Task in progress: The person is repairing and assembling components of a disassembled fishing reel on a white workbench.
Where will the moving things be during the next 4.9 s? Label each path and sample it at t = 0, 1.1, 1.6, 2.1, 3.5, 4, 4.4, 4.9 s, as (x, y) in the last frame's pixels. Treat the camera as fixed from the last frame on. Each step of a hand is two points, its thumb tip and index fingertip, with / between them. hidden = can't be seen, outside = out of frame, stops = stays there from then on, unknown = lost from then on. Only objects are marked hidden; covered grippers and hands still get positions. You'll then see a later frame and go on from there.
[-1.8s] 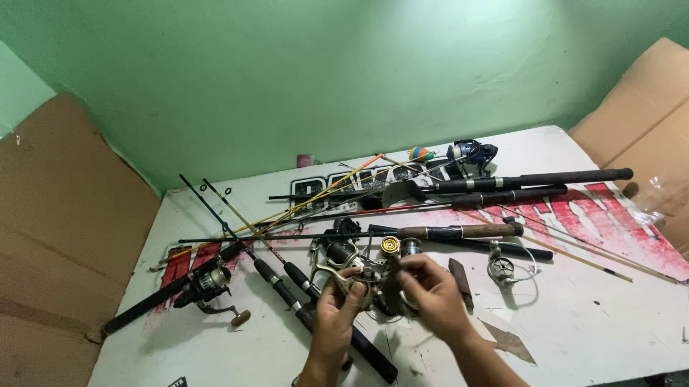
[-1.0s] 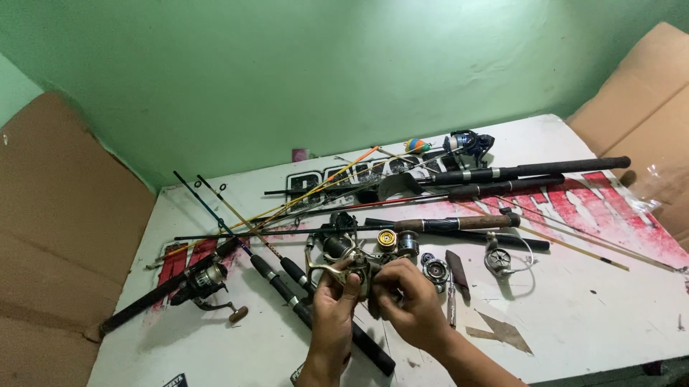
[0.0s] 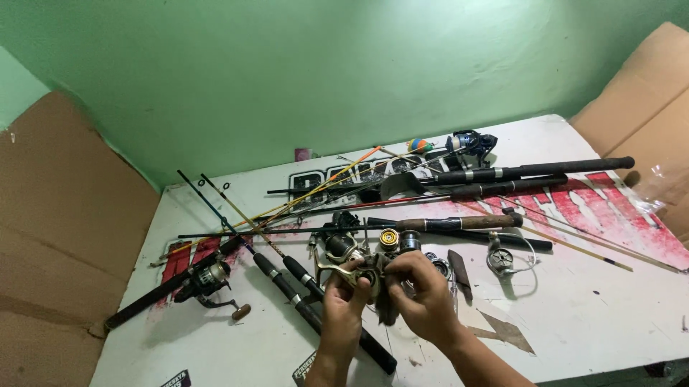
left hand: (365, 283)/(365, 263) (358, 282)/(357, 263) (355, 281)/(354, 264) (353, 279)/(344, 258) (373, 293)/(361, 258) (377, 292)/(365, 256) (374, 295)/(357, 265) (372, 291)/(358, 263)
right hand: (391, 283)/(388, 274) (382, 291)/(380, 284) (378, 295)/(380, 277) (377, 296)/(378, 285) (379, 290)/(375, 281) (384, 297)/(378, 285) (382, 292)/(381, 282) (383, 284)/(379, 274)

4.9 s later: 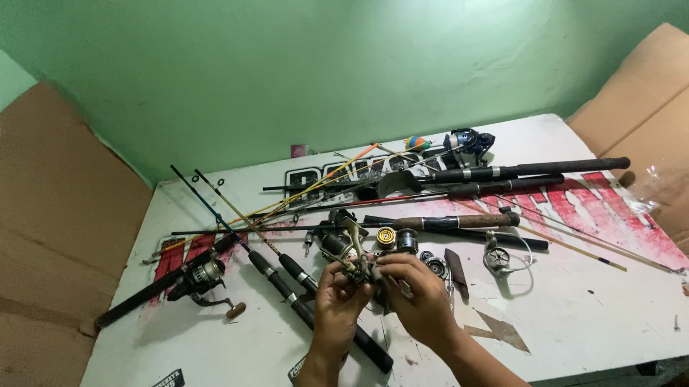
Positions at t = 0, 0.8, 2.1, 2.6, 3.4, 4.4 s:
right hand: (382, 282)/(378, 272) (382, 278)/(380, 269) (372, 293)/(377, 281) (376, 294)/(374, 285) (375, 292)/(376, 282) (379, 289)/(376, 281)

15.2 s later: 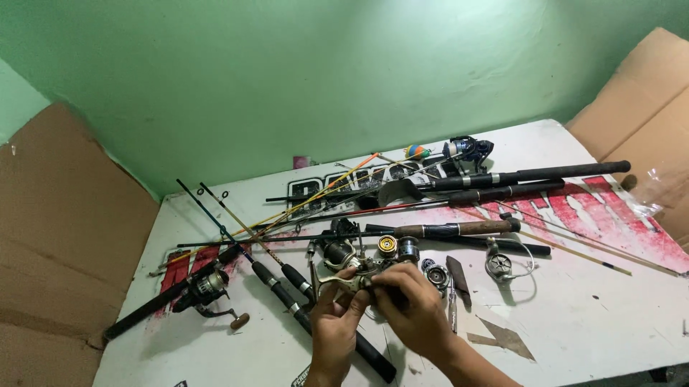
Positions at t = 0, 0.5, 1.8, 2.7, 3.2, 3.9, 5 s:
dark brown cloth scrap: (384, 293) (384, 293) (383, 300) (402, 301) (389, 305) (393, 301) (378, 307)
right hand: (378, 293)/(375, 281) (377, 294)/(377, 281) (374, 300)/(373, 291) (398, 270)/(392, 249) (375, 291)/(373, 275) (387, 278)/(383, 269) (380, 292)/(377, 280)

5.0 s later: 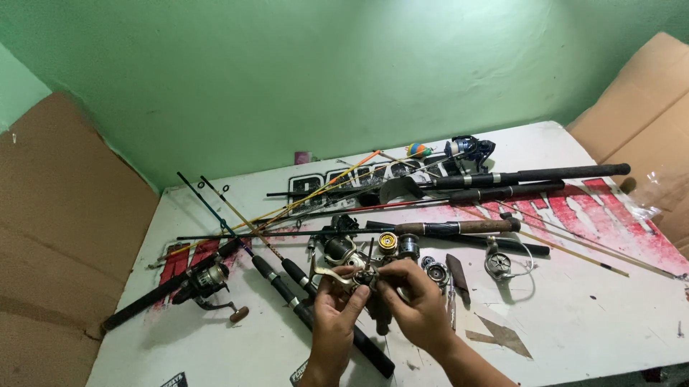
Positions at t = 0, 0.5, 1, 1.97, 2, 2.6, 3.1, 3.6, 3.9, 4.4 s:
silver fishing reel body: (361, 278) (360, 288) (358, 289) (357, 301) (357, 301) (354, 300) stops
dark brown cloth scrap: (380, 303) (402, 306) (396, 287) (402, 298) (402, 298) (388, 287) (391, 291) (388, 286) stops
left hand: (364, 292)/(356, 271) (370, 301)/(360, 262) (374, 300)/(365, 276) (374, 308)/(374, 290) (373, 307)/(373, 290) (375, 299)/(373, 282) stops
right hand: (382, 288)/(380, 276) (393, 274)/(376, 264) (381, 287)/(378, 280) (391, 274)/(386, 267) (390, 274)/(386, 267) (383, 282)/(381, 264) (387, 279)/(385, 266) (385, 274)/(386, 262) (380, 280)/(383, 272) (379, 285)/(379, 274)

